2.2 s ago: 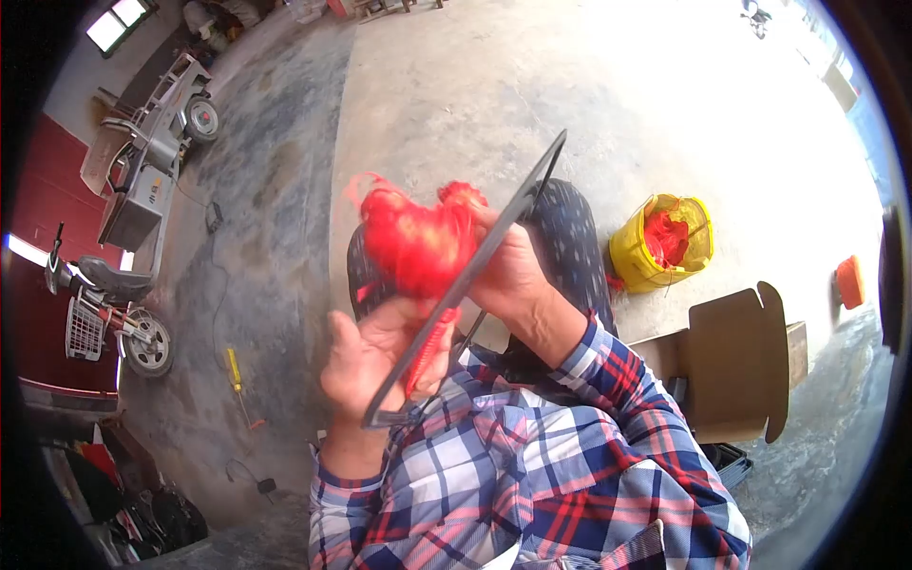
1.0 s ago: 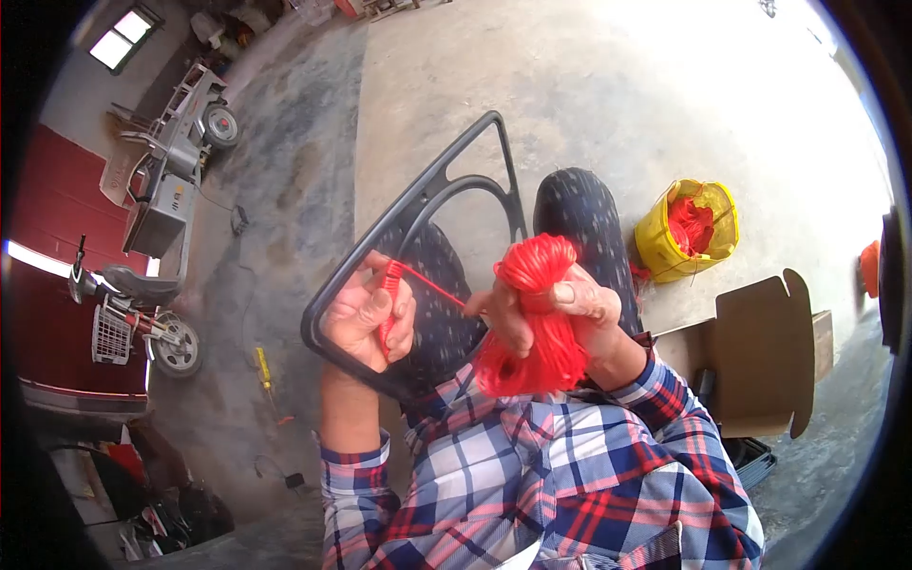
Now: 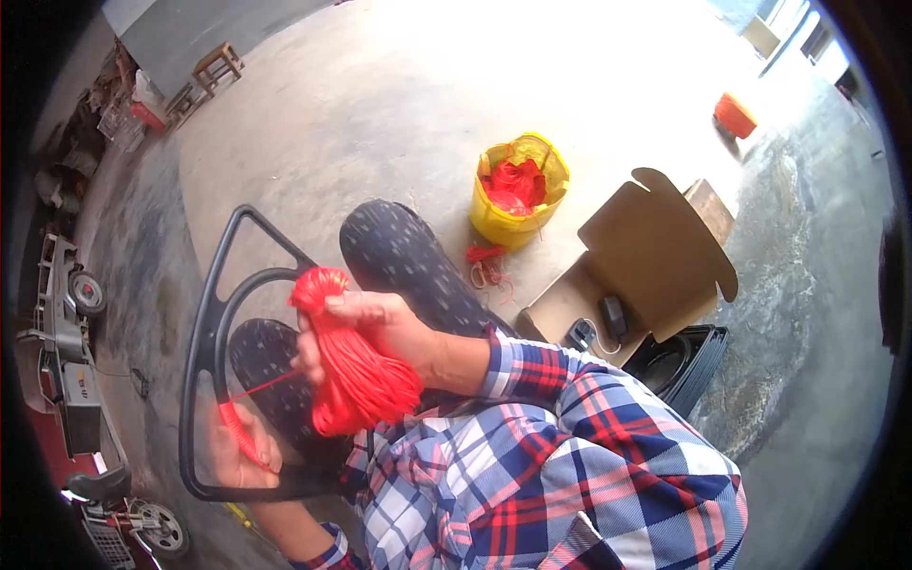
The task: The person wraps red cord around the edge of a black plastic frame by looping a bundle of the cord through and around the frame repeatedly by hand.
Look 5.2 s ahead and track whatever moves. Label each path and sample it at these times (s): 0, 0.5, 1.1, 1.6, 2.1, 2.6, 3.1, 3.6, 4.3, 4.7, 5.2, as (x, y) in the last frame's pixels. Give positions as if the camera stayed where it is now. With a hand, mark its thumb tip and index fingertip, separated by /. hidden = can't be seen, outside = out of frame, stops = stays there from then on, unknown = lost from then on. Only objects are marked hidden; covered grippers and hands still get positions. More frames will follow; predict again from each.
black plastic frame: (264, 363) (286, 360) (307, 343) (290, 371) (266, 383) (221, 412) (231, 399) (258, 377) (225, 405) (225, 409) (243, 383)
bundle of red cord: (349, 356) (393, 217) (281, 429) (289, 463) (246, 347) (435, 316) (338, 312) (269, 422) (372, 315) (439, 312) (276, 429)
left hand: (215, 429)/(227, 401) (220, 440)/(226, 406) (227, 426)/(247, 378) (213, 436)/(277, 396) (186, 482)/(251, 394) (203, 453)/(192, 411) (200, 437)/(206, 403) (219, 439)/(244, 390) (196, 455)/(199, 411) (194, 455)/(180, 411) (188, 457)/(224, 384)
right hand: (327, 296)/(309, 325) (420, 163)/(386, 178) (273, 434)/(264, 384) (289, 335)/(280, 352) (281, 293)/(261, 294) (468, 219)/(406, 269) (351, 293)/(317, 270) (269, 340)/(266, 355) (414, 231)/(329, 247) (461, 224)/(407, 281) (274, 430)/(240, 385)

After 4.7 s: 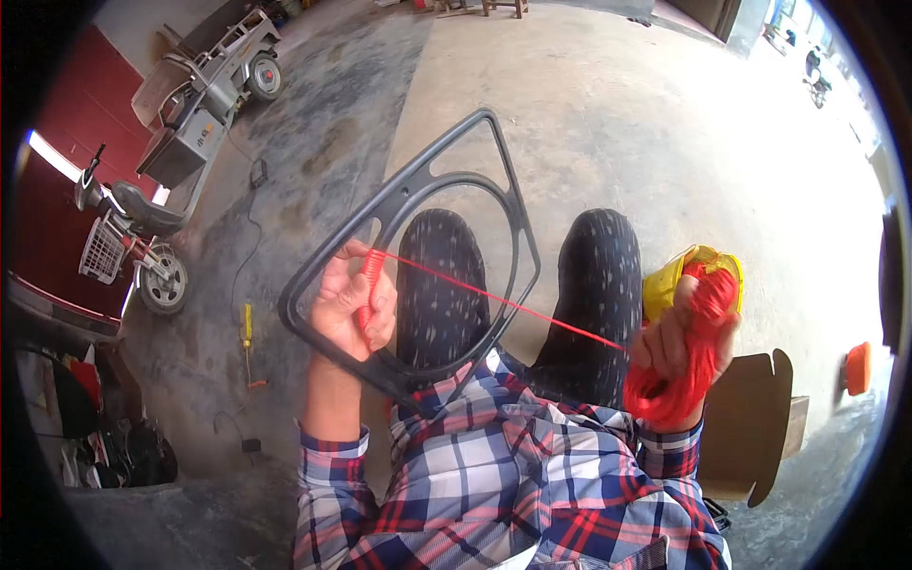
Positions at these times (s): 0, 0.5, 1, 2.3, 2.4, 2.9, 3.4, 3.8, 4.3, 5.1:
black plastic frame: (428, 268) (498, 268) (559, 319) (483, 264) (486, 267) (538, 287) (503, 267) (456, 266) (491, 263) (522, 270)
bundle of red cord: (687, 346) (504, 330) (511, 331) (484, 302) (489, 343) (488, 336) (570, 297) (658, 307) (519, 352) (516, 271)
left hand: (353, 278)/(368, 230) (377, 281)/(462, 251) (455, 317)/(482, 291) (390, 288)/(452, 249) (415, 297)/(450, 248) (437, 310)/(491, 278) (378, 281)/(470, 260) (396, 286)/(408, 226) (373, 256)/(462, 240) (380, 284)/(493, 270)
right hand: (739, 305)/(689, 310) (506, 330)/(499, 268) (539, 272)/(500, 263) (488, 323)/(504, 288) (482, 343)/(499, 317) (532, 258)/(506, 257) (604, 258)/(563, 234) (693, 263)/(652, 271) (535, 352)/(504, 297) (565, 250)/(537, 240)

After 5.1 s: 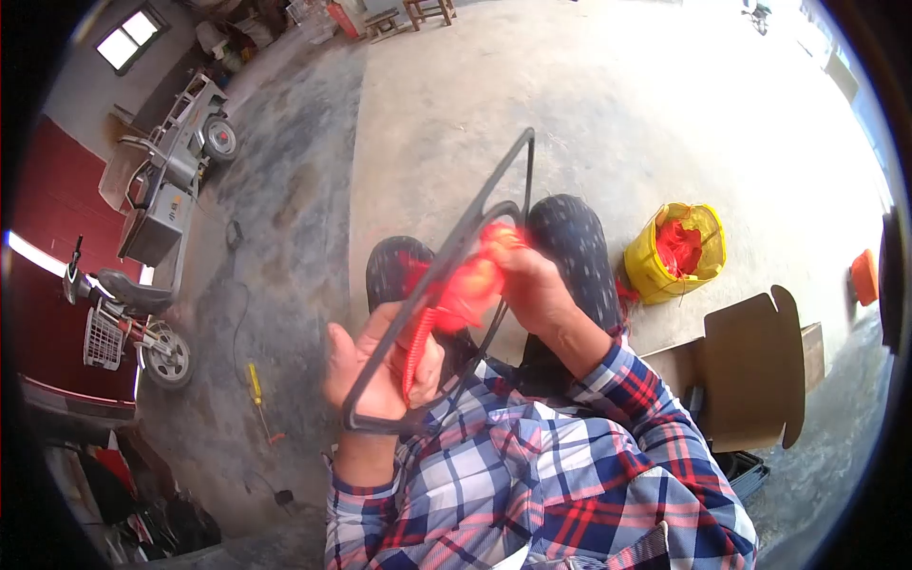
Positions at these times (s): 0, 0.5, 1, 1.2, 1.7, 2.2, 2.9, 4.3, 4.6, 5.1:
black plastic frame: (449, 285) (404, 289) (452, 284) (451, 285) (457, 292) (410, 288) (454, 284) (420, 290) (429, 280) (473, 292)
bundle of red cord: (463, 282) (549, 293) (430, 321) (425, 346) (473, 300) (564, 308) (443, 330) (532, 256) (472, 377) (438, 361)
left hand: (321, 328)/(424, 291) (347, 325)/(357, 269) (387, 322)/(410, 282) (369, 318)/(410, 288) (328, 334)/(427, 294) (350, 324)/(366, 271) (403, 321)/(435, 278) (366, 317)/(388, 273) (333, 296)/(392, 274) (372, 317)/(420, 304)
right hand: (505, 251)/(479, 247) (591, 242)/(530, 237) (430, 331)/(437, 274) (475, 268)/(458, 277) (514, 270)/(478, 258) (597, 234)/(548, 250) (461, 308)/(461, 296) (575, 195)/(544, 198) (467, 385)/(428, 315) (457, 291)/(426, 293)

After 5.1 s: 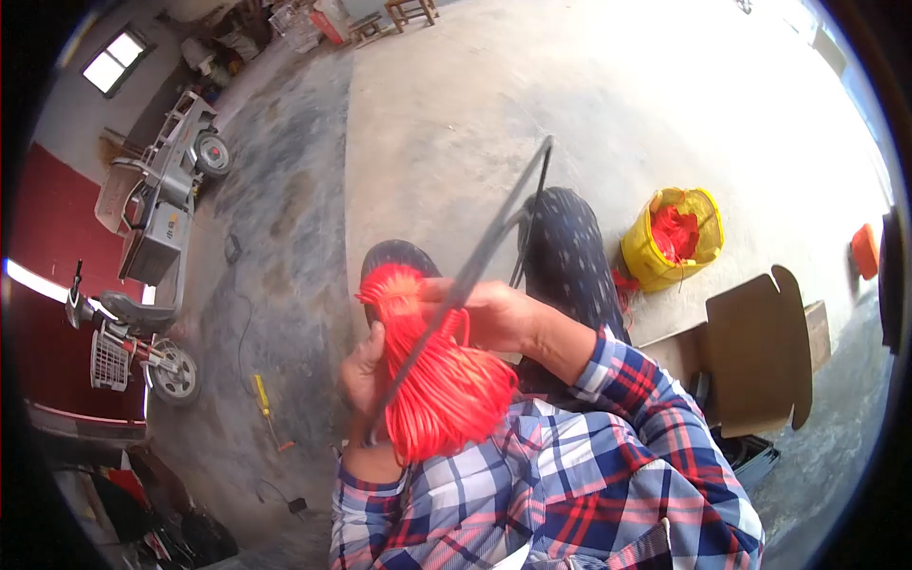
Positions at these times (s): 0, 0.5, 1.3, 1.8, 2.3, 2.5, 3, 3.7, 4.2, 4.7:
black plastic frame: (463, 292) (509, 298) (392, 293) (401, 296) (404, 291) (405, 291) (400, 292) (394, 303) (408, 287) (427, 287)
bundle of red cord: (432, 363) (429, 240) (468, 330) (464, 331) (466, 328) (466, 333) (468, 339) (544, 236) (471, 341) (417, 335)
left hand: (363, 324)/(411, 307) (376, 332)/(482, 301) (325, 292)/(369, 291) (337, 294)/(360, 325) (335, 283)/(375, 293) (336, 278)/(378, 292) (336, 278)/(372, 296) (324, 317)/(340, 289) (342, 314)/(372, 279) (318, 310)/(392, 267)
right hand: (445, 293)/(416, 296) (450, 133)/(395, 154) (459, 287)/(432, 290) (453, 280)/(434, 288) (460, 280)/(441, 287) (455, 289)/(435, 292) (456, 300)/(436, 304) (587, 185)/(558, 185) (452, 357)/(419, 286) (437, 349)/(411, 287)

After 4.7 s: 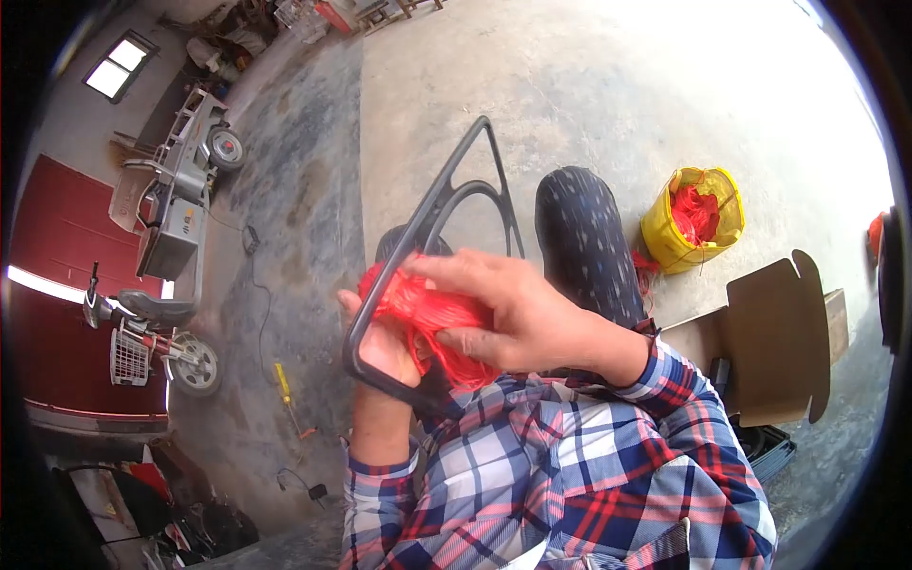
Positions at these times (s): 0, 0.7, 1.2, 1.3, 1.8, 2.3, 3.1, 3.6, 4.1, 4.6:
black plastic frame: (442, 271) (493, 334) (412, 286) (403, 285) (402, 283) (441, 270) (430, 268) (455, 265) (474, 276) (445, 272)
bundle of red cord: (432, 321) (453, 363) (505, 294) (537, 277) (586, 292) (463, 295) (453, 343) (432, 334) (427, 255) (477, 263)
left hand: (329, 297)/(406, 251) (380, 299)/(480, 284) (293, 322)/(391, 272) (297, 309)/(365, 264) (350, 307)/(358, 269) (393, 302)/(392, 268) (333, 297)/(394, 267) (364, 311)/(413, 271) (320, 316)/(454, 276) (392, 321)/(421, 264)
right hand: (452, 335)/(424, 271) (494, 264)/(442, 297) (535, 251)/(483, 244) (568, 235)/(496, 217) (598, 240)/(559, 233) (422, 270)/(428, 273) (479, 344)/(428, 282) (491, 234)/(478, 241) (492, 224)/(463, 229) (524, 236)/(497, 225)

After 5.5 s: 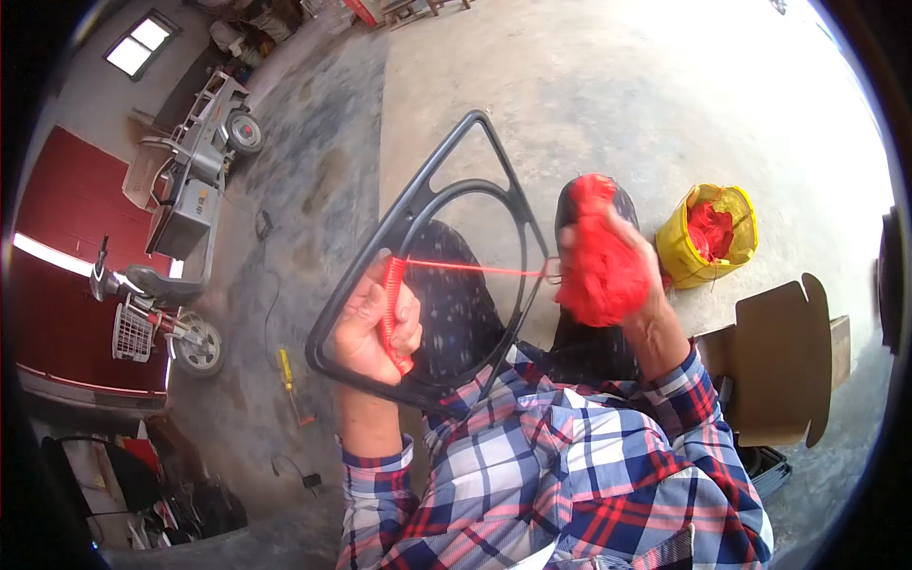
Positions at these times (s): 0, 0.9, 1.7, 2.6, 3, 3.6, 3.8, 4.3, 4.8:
black plastic frame: (439, 271) (518, 289) (450, 271) (484, 259) (487, 263) (494, 266) (490, 269) (481, 270) (464, 266)
bundle of red cord: (598, 256) (475, 334) (588, 282) (454, 211) (452, 236) (479, 185) (463, 204) (497, 174) (575, 167)
left hand: (366, 289)/(390, 254) (399, 283)/(452, 269) (387, 292)/(399, 254) (432, 345)/(450, 319) (435, 350)/(452, 308) (441, 357)/(458, 346) (434, 361)/(454, 340) (439, 363)/(444, 322) (411, 338)/(421, 291)
right hand: (610, 218)/(579, 217) (467, 257)/(436, 274) (612, 224)/(569, 243) (542, 177)/(488, 147) (515, 186)/(471, 164) (559, 152)/(540, 151) (536, 151)/(520, 155) (499, 226)/(502, 152) (629, 141)/(593, 118)

